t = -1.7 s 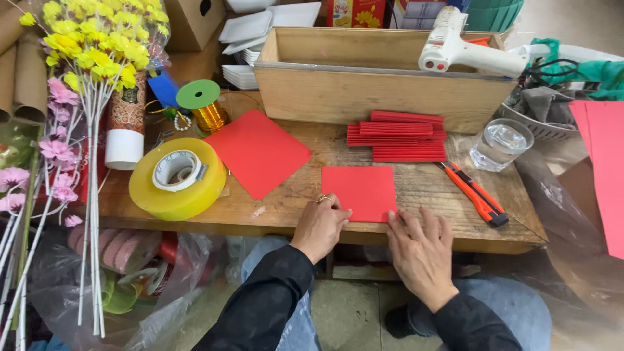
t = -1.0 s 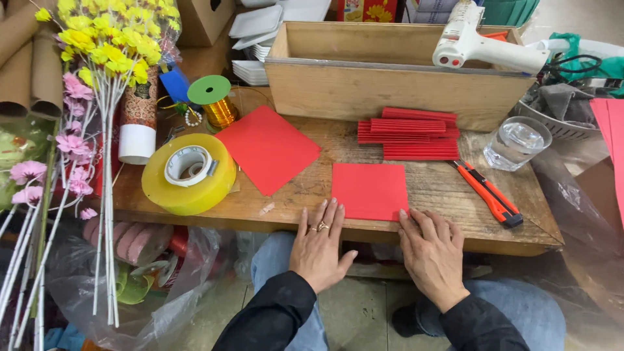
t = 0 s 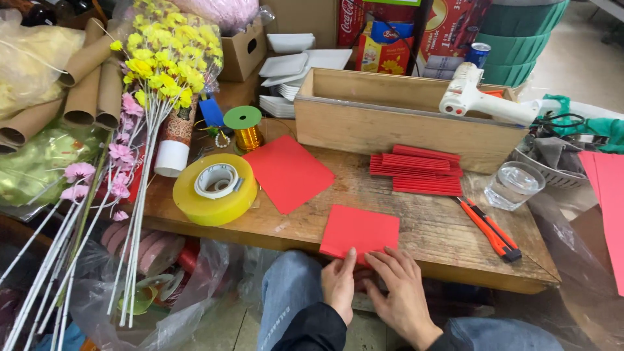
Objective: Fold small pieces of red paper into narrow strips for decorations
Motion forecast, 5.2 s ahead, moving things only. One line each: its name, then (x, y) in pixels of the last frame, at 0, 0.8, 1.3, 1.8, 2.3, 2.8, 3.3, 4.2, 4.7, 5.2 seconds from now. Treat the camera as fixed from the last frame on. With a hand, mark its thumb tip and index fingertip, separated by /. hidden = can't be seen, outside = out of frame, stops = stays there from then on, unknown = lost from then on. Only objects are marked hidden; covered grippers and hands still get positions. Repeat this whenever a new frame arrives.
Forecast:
small red paper sheet with pleated edge: (361, 234) (374, 227) (372, 219) (372, 214) stops
left hand: (352, 250)/(359, 266) (352, 252)/(363, 237) (346, 242)/(362, 234) (362, 235)/(362, 233) (360, 236)/(362, 232) (359, 239)/(362, 234) (361, 239)/(363, 235) (361, 236)/(362, 235) (401, 270)/(391, 231) (369, 271)/(361, 223)
right hand: (367, 283)/(366, 257) (406, 255)/(401, 242) (390, 246)/(390, 242) (391, 234)/(391, 230) (391, 235)/(391, 230) (391, 236)/(391, 230) (416, 241)/(407, 228) (382, 252)/(380, 232) (407, 256)/(403, 239) (407, 257)/(404, 237)

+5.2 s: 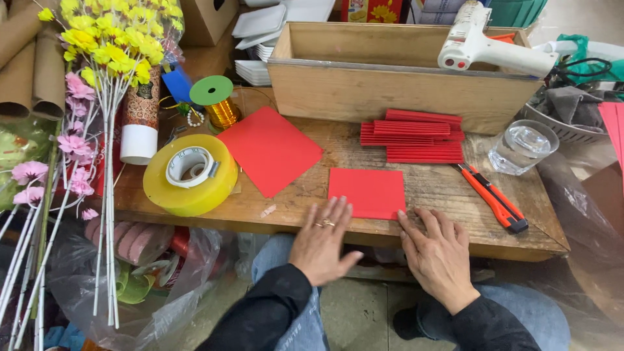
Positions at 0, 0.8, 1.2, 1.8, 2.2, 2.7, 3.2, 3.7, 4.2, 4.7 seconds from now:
small red paper sheet with pleated edge: (367, 193) (361, 214) (370, 208) (397, 225) (376, 194) stops
left hand: (362, 253)/(351, 205) (348, 231)/(358, 242) (359, 236)/(370, 232) (358, 242)/(358, 229) (345, 216)/(349, 206) (353, 224)/(361, 215) (360, 221)/(361, 215) (362, 219)/(364, 215) (362, 221)/(365, 218) (362, 218)/(362, 221)
right hand: (403, 237)/(399, 214) (412, 248)/(402, 229) (420, 255)/(419, 234) (424, 249)/(423, 239) (415, 222)/(423, 202) (391, 231)/(387, 216) (385, 214)/(384, 209) (390, 214)/(391, 209) (387, 220)/(385, 214) (387, 235)/(385, 212)

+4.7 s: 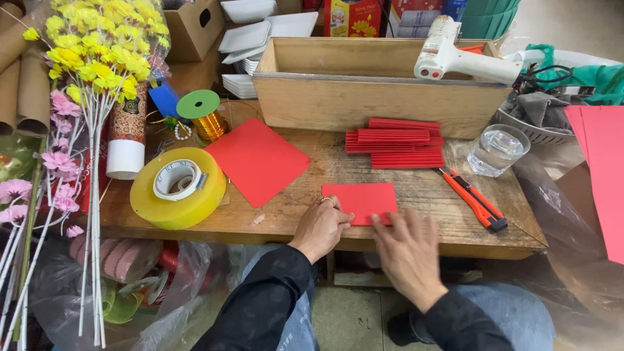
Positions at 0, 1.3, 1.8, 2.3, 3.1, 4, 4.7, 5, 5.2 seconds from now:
small red paper sheet with pleated edge: (360, 203) (361, 203) (352, 202) (340, 202) (390, 273) (416, 308) (377, 245) (371, 243) (370, 245)
left hand: (351, 222)/(351, 226) (342, 267)/(329, 215) (342, 244)/(316, 224) (330, 235)/(333, 235) (380, 274)/(389, 268) (386, 289)/(386, 286) (346, 239)/(345, 242) (355, 266)/(357, 254) (358, 269)/(363, 256)
right hand: (374, 238)/(372, 216) (402, 235)/(400, 217) unknown

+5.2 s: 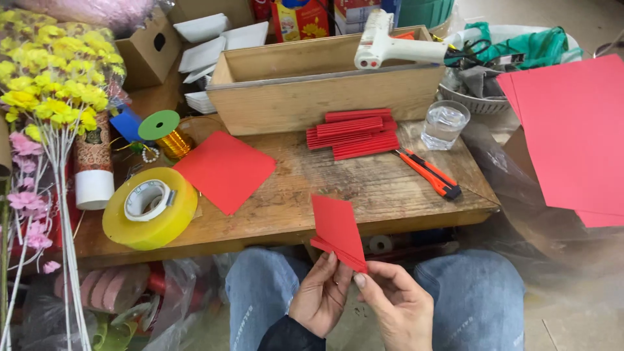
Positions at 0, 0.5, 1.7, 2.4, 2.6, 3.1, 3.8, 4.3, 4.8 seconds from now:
small red paper sheet with pleated edge: (337, 232) (339, 234) (350, 234) (327, 233) (334, 255) (317, 179) (323, 195) (327, 192) (328, 194)
left hand: (331, 256)/(335, 244) (333, 259)/(334, 245) (289, 243)/(296, 251) (310, 243)/(312, 239) (320, 255)/(326, 251) (299, 202)/(307, 189) (311, 214)/(319, 210) (320, 217)/(322, 210) (321, 217)/(324, 211)
right hand: (360, 278)/(365, 265) (365, 273)/(366, 264) (382, 277)/(382, 276) (369, 244)/(366, 224) (348, 243)/(331, 228) (351, 191)/(340, 186) (343, 206)/(342, 204) (349, 198)/(348, 194) (350, 199)/(349, 196)

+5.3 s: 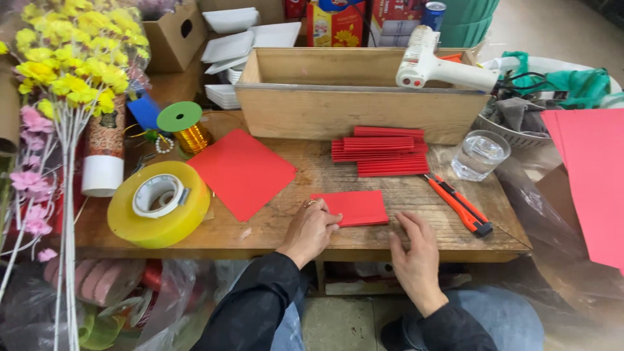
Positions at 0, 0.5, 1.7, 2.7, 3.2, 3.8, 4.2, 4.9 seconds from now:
small red paper sheet with pleated edge: (353, 208) (348, 206) (348, 207) (345, 216) (343, 253) (339, 225) (352, 223) (343, 219)
left hand: (337, 223)/(339, 225) (336, 222)/(337, 226) (358, 256)/(337, 214) (327, 263)/(304, 245) (339, 270)/(346, 265) (328, 248)/(331, 243) (328, 234)/(341, 220) (330, 235)/(338, 231)
right hand: (393, 233)/(397, 215) (346, 243)/(345, 217) (383, 237)/(377, 217) (356, 255)/(358, 227) (383, 271)/(381, 258) (401, 277)/(409, 257) (384, 239)/(378, 227) (367, 235)/(365, 229)

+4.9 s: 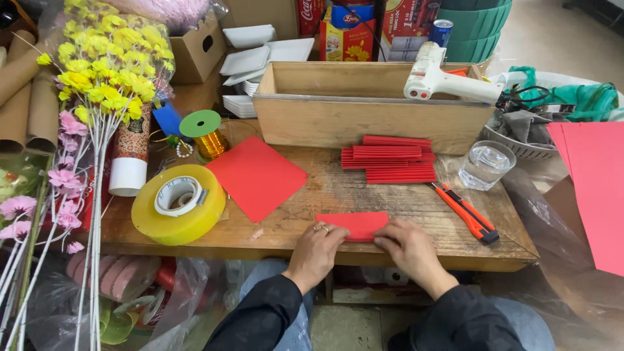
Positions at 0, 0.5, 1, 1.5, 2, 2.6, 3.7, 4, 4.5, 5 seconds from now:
small red paper sheet with pleated edge: (354, 225) (356, 222) (354, 224) (354, 225) (358, 223) (353, 225) (347, 226) (330, 256) (362, 235) (360, 223)
left hand: (340, 239)/(349, 236) (342, 236)/(344, 231) (342, 238)/(344, 233) (341, 240)/(344, 238) (339, 236)/(344, 236) (383, 266)/(365, 232) (345, 274)/(321, 252) (329, 264)/(334, 272) (340, 245)/(350, 228) (335, 230)/(346, 220)
right hand: (377, 241)/(375, 235) (374, 230)/(374, 226) (375, 233)/(372, 227) (376, 235)/(374, 230) (351, 249)/(353, 234) (383, 254)/(379, 233) (361, 259)/(358, 230) (348, 294)/(342, 274) (378, 246)/(370, 231) (387, 232)/(378, 222)

